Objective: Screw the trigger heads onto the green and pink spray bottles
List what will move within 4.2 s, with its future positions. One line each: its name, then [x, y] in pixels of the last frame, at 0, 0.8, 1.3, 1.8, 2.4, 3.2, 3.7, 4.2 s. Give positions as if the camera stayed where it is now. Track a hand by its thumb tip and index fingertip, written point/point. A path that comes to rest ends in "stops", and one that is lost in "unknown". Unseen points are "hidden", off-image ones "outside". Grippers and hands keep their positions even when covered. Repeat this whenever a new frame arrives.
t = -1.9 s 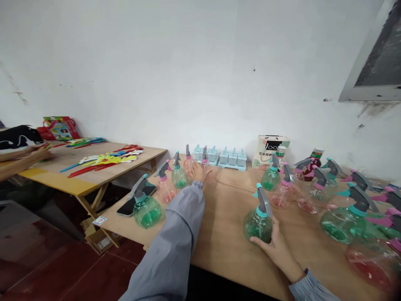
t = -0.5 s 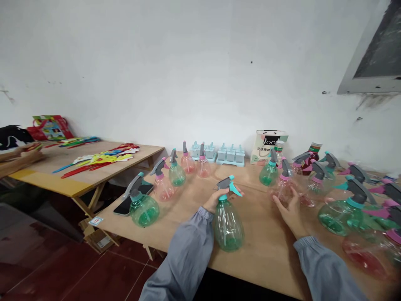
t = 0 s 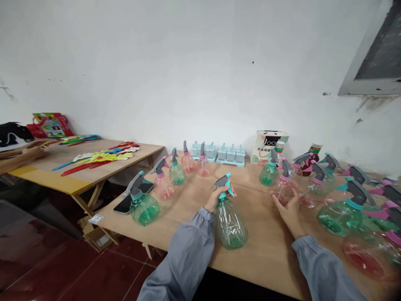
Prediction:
green spray bottle with teal collar: [231, 222] [194, 183] [196, 177] stops
pink spray bottle: [283, 190] [278, 187] [264, 190] [237, 200] [233, 228] [233, 227] [193, 199] [184, 194]
green spray bottle with teal collar: [269, 172] [269, 172] [269, 172] [269, 172] [269, 172] [269, 174] [263, 183] [260, 192]
left hand: [229, 186]/[235, 186] [201, 167]/[199, 165] [224, 184]/[204, 164] [237, 183]/[231, 175] [232, 198]/[239, 197] [232, 196]/[239, 197] [199, 185]/[196, 183] [189, 177]/[176, 168]
right hand: [273, 196]/[292, 186] [265, 193]/[283, 183] [253, 198]/[269, 186] [251, 198]/[261, 186] [262, 177]/[277, 174] [261, 180]/[277, 175] [255, 191]/[271, 182] [252, 202]/[268, 191]

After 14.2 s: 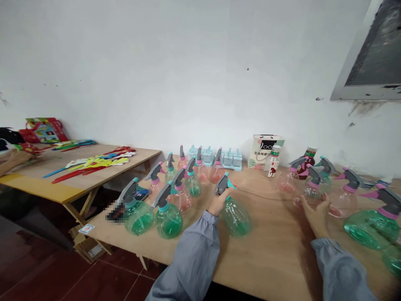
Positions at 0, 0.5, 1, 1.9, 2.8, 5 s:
green spray bottle with teal collar: [236, 215] [235, 216] [212, 198] [215, 182] stops
pink spray bottle: [310, 196] [310, 196] [303, 199] [273, 208] [240, 219] [208, 200]
pink spray bottle: [289, 181] [289, 181] [289, 181] [289, 181] [288, 176] [262, 210]
left hand: [234, 186]/[234, 185] [234, 185]/[234, 187] [220, 182]/[211, 172] [219, 179]/[208, 173] [236, 191]/[237, 196] [218, 193]/[199, 181]
right hand: [299, 196]/[324, 191] [297, 196]/[321, 191] [287, 199]/[309, 195] [265, 214]/[279, 204] [279, 178]/[298, 176] [253, 220]/[268, 203]

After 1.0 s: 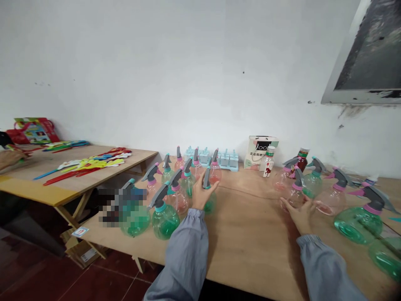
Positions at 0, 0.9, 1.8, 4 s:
green spray bottle with teal collar: [209, 197] [211, 182] stops
pink spray bottle: [296, 197] [268, 207] [235, 217] [205, 200]
pink spray bottle: [283, 180] [283, 180] [282, 176] [257, 210]
left hand: [216, 183]/[208, 173] [216, 180]/[205, 174] [232, 191]/[233, 195] [215, 193]/[196, 181]
right hand: [281, 198]/[302, 194] [260, 213]/[274, 203] [274, 178]/[292, 176] [248, 219]/[263, 202]

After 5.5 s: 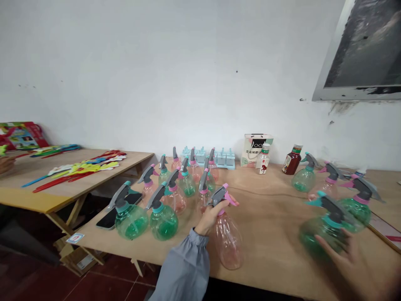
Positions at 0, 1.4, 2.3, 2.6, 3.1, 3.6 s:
pink spray bottle: [228, 239] [195, 238] [197, 223] stops
green spray bottle with teal collar: [323, 235] hidden [270, 205] [269, 213] [262, 213] [260, 210]
left hand: [231, 199]/[232, 205] [207, 208]/[205, 208] [200, 217]/[193, 202] [203, 223]/[195, 208] stops

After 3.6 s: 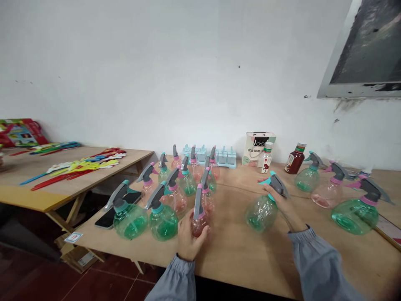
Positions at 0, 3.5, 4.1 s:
green spray bottle with teal collar: [263, 212] [228, 168] [228, 168]
green spray bottle with pink collar: [355, 215] [270, 231] [255, 218]
right hand: [264, 181]/[263, 182] [278, 186]/[257, 177] [264, 184]/[255, 180]

